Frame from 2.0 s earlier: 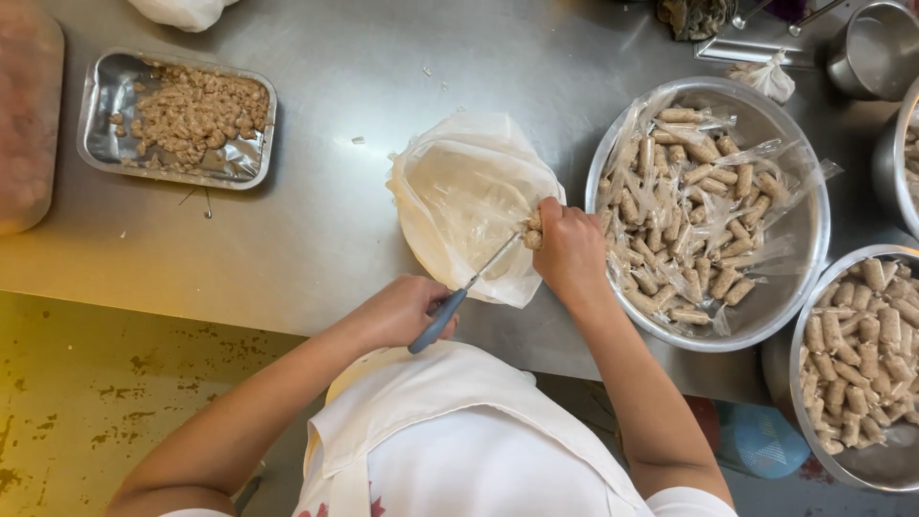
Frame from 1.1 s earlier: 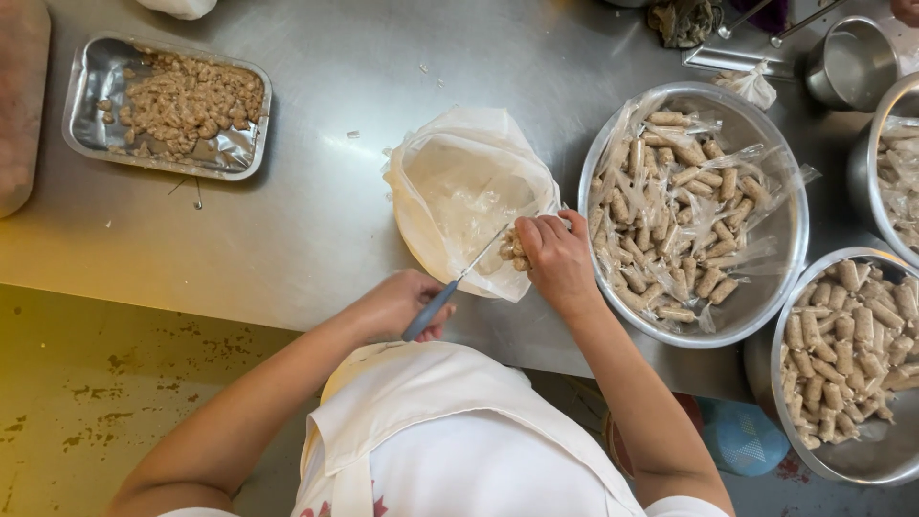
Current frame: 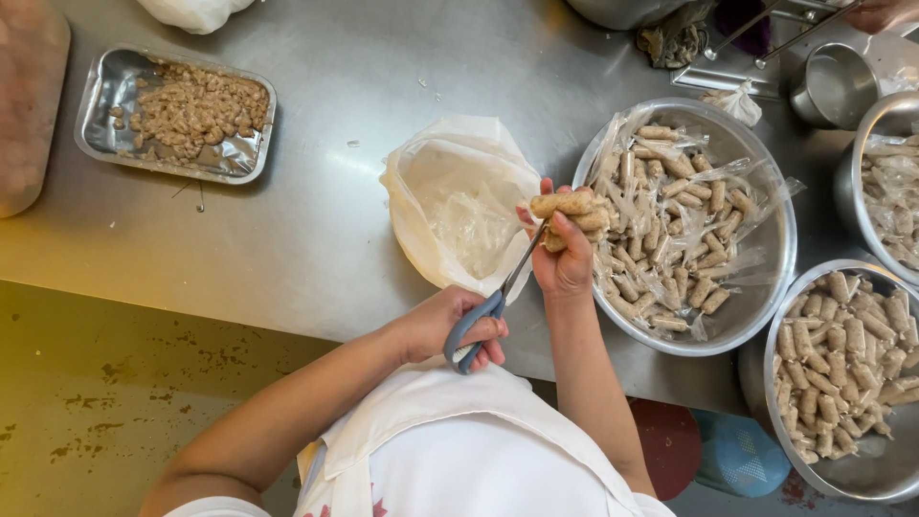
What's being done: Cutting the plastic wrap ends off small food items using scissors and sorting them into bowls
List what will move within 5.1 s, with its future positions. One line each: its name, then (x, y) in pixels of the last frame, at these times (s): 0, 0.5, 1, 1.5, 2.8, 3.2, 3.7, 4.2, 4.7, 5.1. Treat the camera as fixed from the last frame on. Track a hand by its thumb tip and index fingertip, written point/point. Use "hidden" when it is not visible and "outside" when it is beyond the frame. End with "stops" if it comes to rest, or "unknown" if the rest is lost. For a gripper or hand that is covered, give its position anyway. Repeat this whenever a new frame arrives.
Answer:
blue-handled scissors: (500, 294) (491, 295) (477, 286) (462, 284) (550, 270) (574, 279) (582, 276) (587, 281) (547, 313) (495, 296)
bunch of small wrapped sausages: (572, 215) (567, 216) (565, 210) (544, 221) hidden hidden hidden hidden hidden hidden
bunch of small wrapped sausages: hidden hidden hidden hidden hidden hidden (702, 275) (733, 247) (660, 232) (582, 240)
left hand: (506, 329)/(500, 337) (498, 325)/(492, 334) (484, 316)/(481, 326) (468, 311)/(465, 325) (559, 290)/(555, 301) (585, 298)/(580, 304) (595, 295)/(588, 301) (602, 301)/(594, 307) (559, 341)/(546, 324) (500, 333)/(480, 323)
right hand: (554, 214)/(576, 194) (554, 211)/(567, 194) (565, 204)/(567, 185) (546, 210)/(543, 202) (709, 295)/(721, 301) (762, 282)/(799, 268) (687, 285)/(700, 270) (712, 258)/(737, 251) (638, 250)/(655, 216) (574, 275)/(575, 225)

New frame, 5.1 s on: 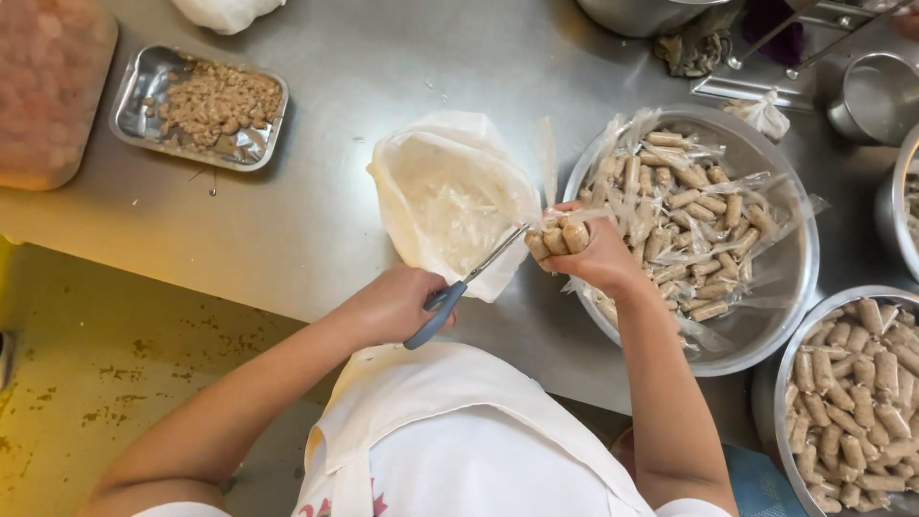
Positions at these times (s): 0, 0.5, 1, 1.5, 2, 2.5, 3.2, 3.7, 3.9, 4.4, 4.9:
blue-handled scissors: (459, 286) (434, 277) (425, 272) (421, 276) (423, 273) (414, 265) (460, 282) (454, 282) (453, 274) (444, 281) (437, 275)
bunch of small wrapped sausages: (557, 237) (516, 228) (509, 222) (505, 222) (491, 232) (493, 225) (548, 185) (549, 183) (537, 190) (534, 198) (526, 207)
left hand: (460, 323)/(445, 313) (428, 312)/(419, 307) (417, 304)/(421, 306) (414, 308)/(419, 307) (423, 303)/(420, 304) (413, 294)/(409, 304) (462, 317)/(459, 329) (460, 318)/(457, 329) (457, 302)/(456, 314) (452, 308)/(449, 321) (445, 298)/(443, 315)
right hand: (546, 273)/(552, 222) (507, 261)/(508, 210) (524, 234)/(523, 196) (518, 231)/(514, 194) (508, 234)/(495, 208) (501, 234)/(492, 211) (537, 181)/(545, 167) (542, 176)/(544, 164) (528, 183)/(531, 167) (521, 189)/(532, 174) (511, 201)/(521, 188)

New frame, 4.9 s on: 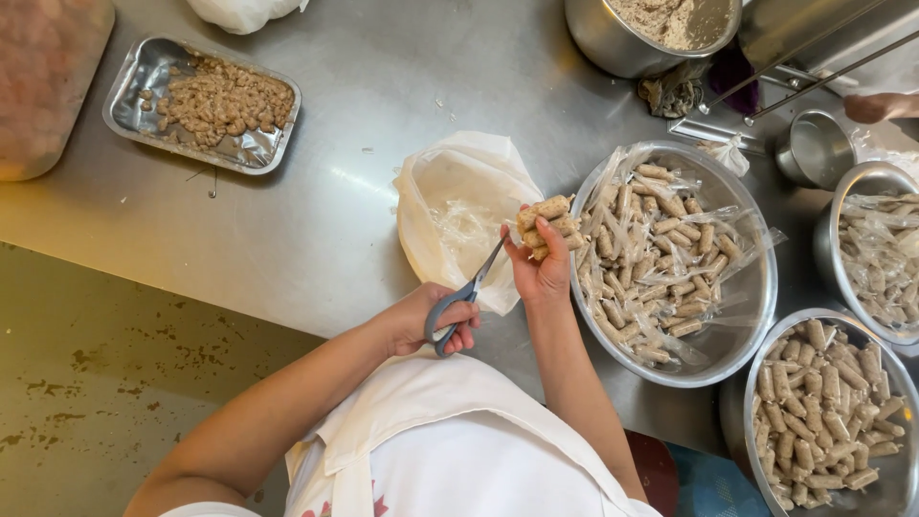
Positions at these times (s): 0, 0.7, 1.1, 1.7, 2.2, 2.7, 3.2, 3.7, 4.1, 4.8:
blue-handled scissors: (471, 287) (453, 297) (495, 318) (450, 304) (474, 283) (524, 290) (543, 293) (528, 285) (538, 289) (552, 298)
bunch of small wrapped sausages: (549, 227) (555, 252) (575, 258) (519, 254) (854, 421) hidden hidden hidden hidden hidden
bunch of small wrapped sausages: hidden hidden hidden hidden hidden hidden (652, 258) (684, 223) (728, 199) (707, 240)
left hand: (479, 310)/(475, 326) (460, 314)/(457, 328) (491, 349)/(490, 350) (456, 322)/(457, 333) (482, 301)/(480, 313) (535, 308)/(533, 319) (557, 311)/(550, 321) (541, 303)/(536, 315) (553, 305)/(546, 315) (567, 318)/(558, 322)
right hand: (537, 220)/(543, 209) (548, 244)/(552, 246) (581, 251)/(567, 251) (507, 246)/(516, 248) (862, 408)/(845, 404) (684, 298)/(695, 299) (638, 266)/(650, 258) (675, 250)/(676, 224) (711, 209)/(723, 200) (691, 242)/(722, 232)

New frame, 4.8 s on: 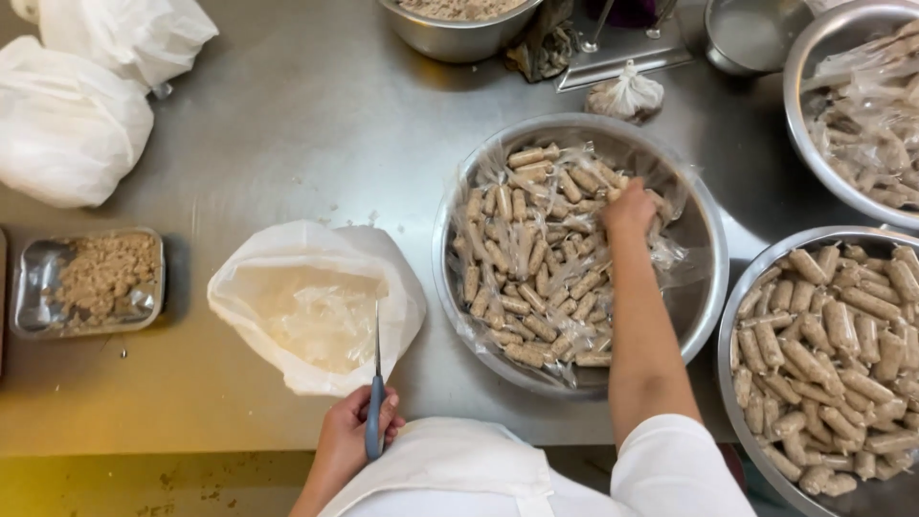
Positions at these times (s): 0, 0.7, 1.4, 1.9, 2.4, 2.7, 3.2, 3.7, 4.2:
blue-handled scissors: (378, 381) (325, 424) (271, 437) (259, 432) (278, 429) (266, 430) (217, 436) (276, 446) (290, 431)
bunch of small wrapped sausages: (626, 198) (413, 312) (347, 343) (344, 340) (341, 344) (340, 347) (335, 325) (360, 286) (376, 292)
left hand: (397, 397)/(397, 401) (326, 466)/(323, 447) (269, 475)/(276, 473) (261, 470)/(269, 468) (271, 480)/(282, 461) (262, 470)/(275, 464) (227, 466)/(240, 475) (285, 482)/(297, 488) (299, 460)/(307, 471)
right hand: (609, 208)/(641, 182) (410, 352)/(396, 307) (350, 379)/(344, 336) (345, 377)/(343, 338) (339, 383)/(342, 350) (340, 383)/(341, 346) (317, 346)/(319, 313) (350, 278)/(359, 268) (364, 283)/(376, 271)

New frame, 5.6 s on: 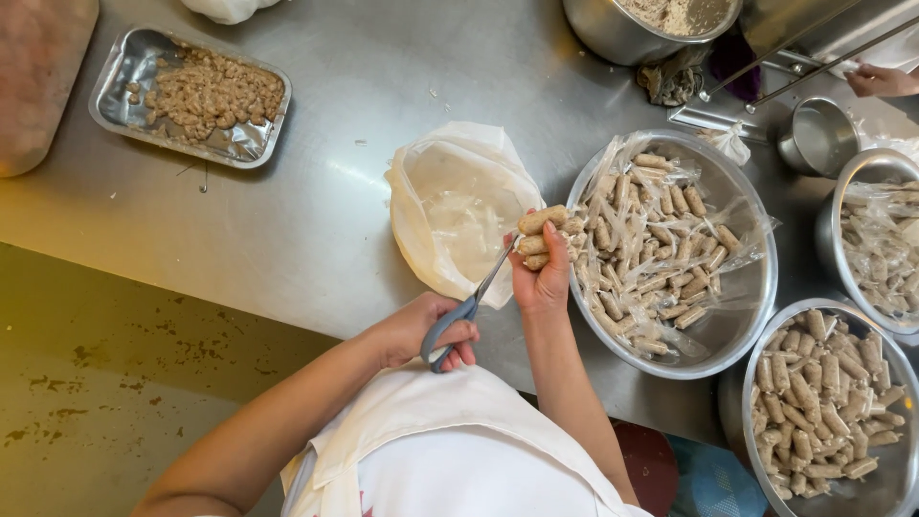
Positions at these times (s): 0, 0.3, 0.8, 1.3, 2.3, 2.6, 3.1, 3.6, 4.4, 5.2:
blue-handled scissors: (472, 302) (467, 298) (447, 276) (545, 271) (549, 263) (549, 267) (561, 281) (508, 297) (449, 290) (444, 287)
bunch of small wrapped sausages: (546, 236) (539, 240) (697, 340) hidden hidden hidden hidden hidden hidden hidden
bunch of small wrapped sausages: hidden hidden hidden hidden (697, 183) (744, 176) (644, 236) (594, 235) (532, 238) (518, 252)
left hand: (478, 330)/(474, 340) (475, 324)/(473, 335) (451, 296)/(454, 308) (553, 293)/(550, 304) (563, 281)/(556, 288) (563, 286)/(555, 290) (578, 302)/(568, 300) (514, 332)/(489, 321) (444, 329)/(426, 328) (434, 323)/(426, 325)
right hand: (547, 223)/(550, 213) (533, 227)/(545, 223) (702, 331)/(711, 343) (727, 307)/(726, 302) (686, 192)/(699, 188) (733, 192)/(761, 176) (624, 235)/(641, 230) (568, 259)/(584, 221) (534, 259)/(531, 229) (524, 266)/(518, 239)

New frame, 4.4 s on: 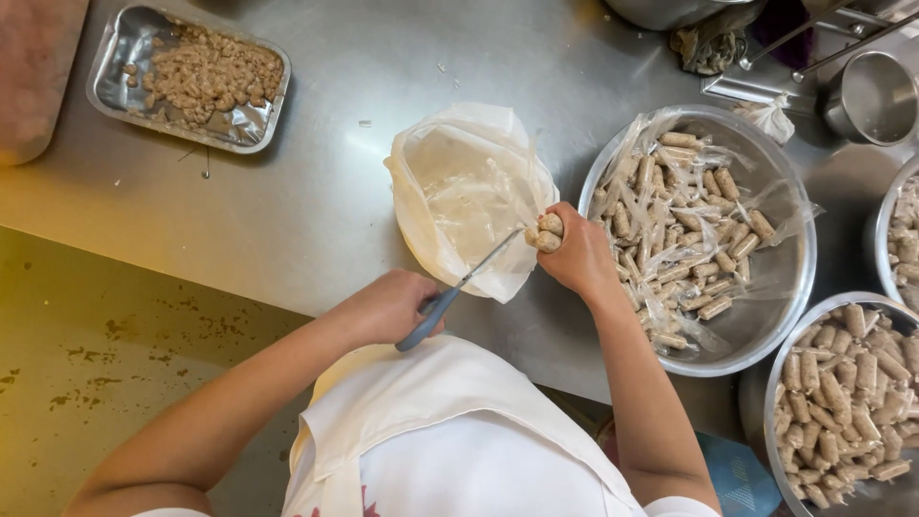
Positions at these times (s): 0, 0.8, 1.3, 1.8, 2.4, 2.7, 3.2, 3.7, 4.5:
blue-handled scissors: (452, 290) (448, 286) (446, 280) (500, 293) (495, 291) (492, 277) (483, 289) (477, 284) (475, 292)
bunch of small wrapped sausages: (544, 233) (529, 248) (565, 211) (572, 193) (572, 201) (562, 205) (564, 208) (560, 216) (558, 223)
left hand: (447, 332)/(428, 329) (436, 325)/(428, 325) (451, 311)/(453, 319) (508, 324)/(504, 339) (503, 321)/(500, 336) (500, 303)/(498, 320) (490, 316)/(487, 330) (484, 307)/(482, 324) (482, 318)/(485, 332)
right hand: (546, 255)/(544, 222) (534, 263)/(529, 234) (541, 234)/(553, 194) (572, 184)/(571, 167) (574, 191)/(576, 171) (564, 195)/(564, 174) (560, 197)/(577, 189) (558, 204)/(567, 196) (544, 208)/(572, 202)

